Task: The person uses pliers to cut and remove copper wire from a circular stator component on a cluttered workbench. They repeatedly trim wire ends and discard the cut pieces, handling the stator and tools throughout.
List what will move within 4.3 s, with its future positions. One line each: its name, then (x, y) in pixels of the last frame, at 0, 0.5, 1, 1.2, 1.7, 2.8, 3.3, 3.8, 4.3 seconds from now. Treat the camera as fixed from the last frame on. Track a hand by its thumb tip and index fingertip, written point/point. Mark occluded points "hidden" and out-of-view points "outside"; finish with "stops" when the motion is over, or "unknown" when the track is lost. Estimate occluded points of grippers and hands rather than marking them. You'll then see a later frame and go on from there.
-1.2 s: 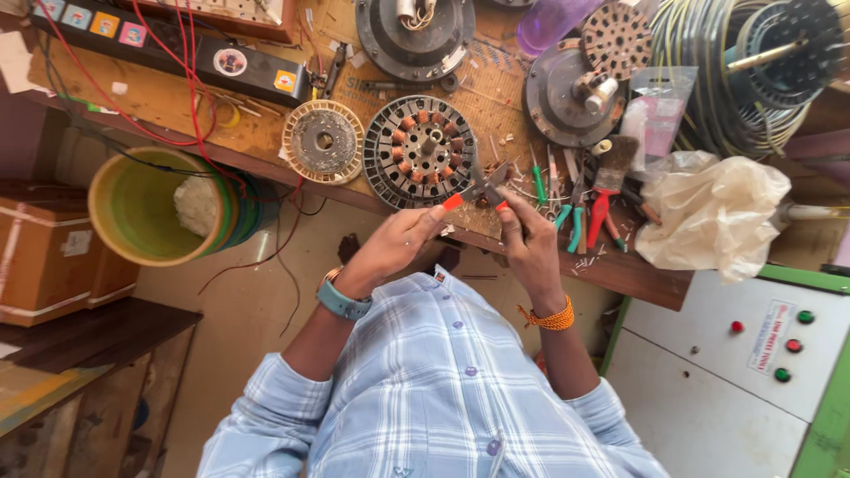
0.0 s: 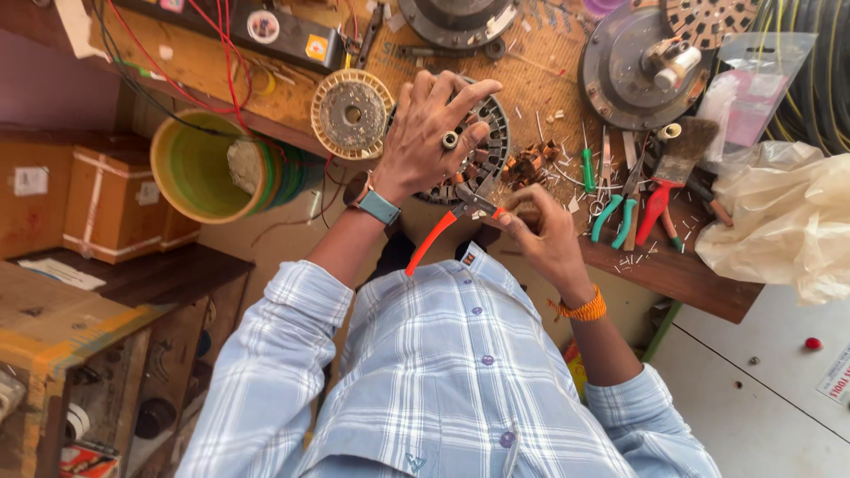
red-handled cutting pliers: (469, 206) (473, 206) (481, 200) (485, 198) (500, 197) (527, 198) (639, 166) (621, 176) (621, 176)
copper-wound stator with shaft: (452, 139) (452, 139) (452, 139) (452, 139) (452, 139) (452, 139) (457, 137) (463, 125) (497, 125)
left hand: (491, 125)/(494, 80) (496, 127)/(500, 87) (461, 144)/(433, 104) (427, 223)/(416, 218) (488, 279)/(482, 280) (407, 283)/(401, 261) (471, 158)/(449, 109) (427, 103)/(430, 92) (401, 135)/(373, 88)
right hand: (501, 216)/(513, 204) (506, 216)/(515, 196) (524, 213)/(499, 196) (530, 213)/(506, 196) (520, 219)/(516, 194) (505, 224)/(506, 234) (629, 166)/(660, 145) (593, 141)/(543, 116) (503, 129)/(526, 54)

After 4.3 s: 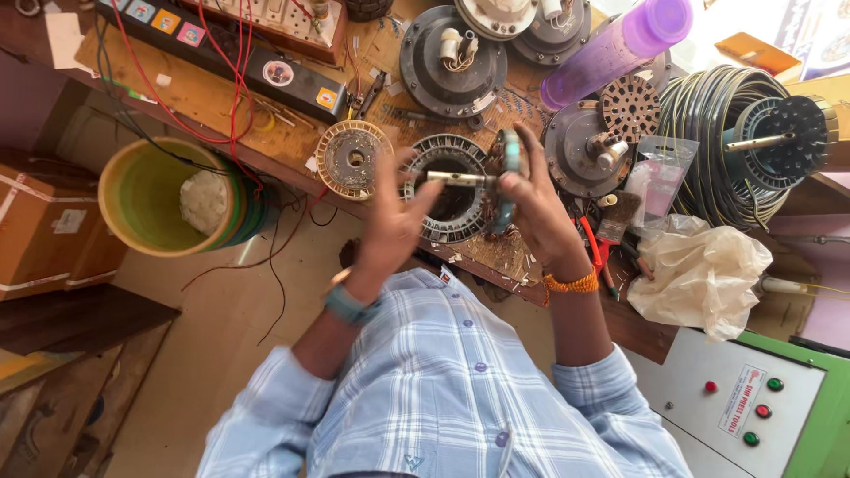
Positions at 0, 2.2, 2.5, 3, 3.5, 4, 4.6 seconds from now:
red-handled cutting pliers: (590, 232) (590, 232) (590, 232) (590, 232) (566, 225) (581, 261) (501, 210)
copper-wound stator with shaft: (497, 181) (455, 180) stops
left hand: (419, 180)/(395, 139) (45, 261)/outside (110, 261)/(75, 238) (327, 190)/(321, 175) (392, 129)/(399, 119) (421, 110)/(425, 95) (477, 234)/(486, 258)

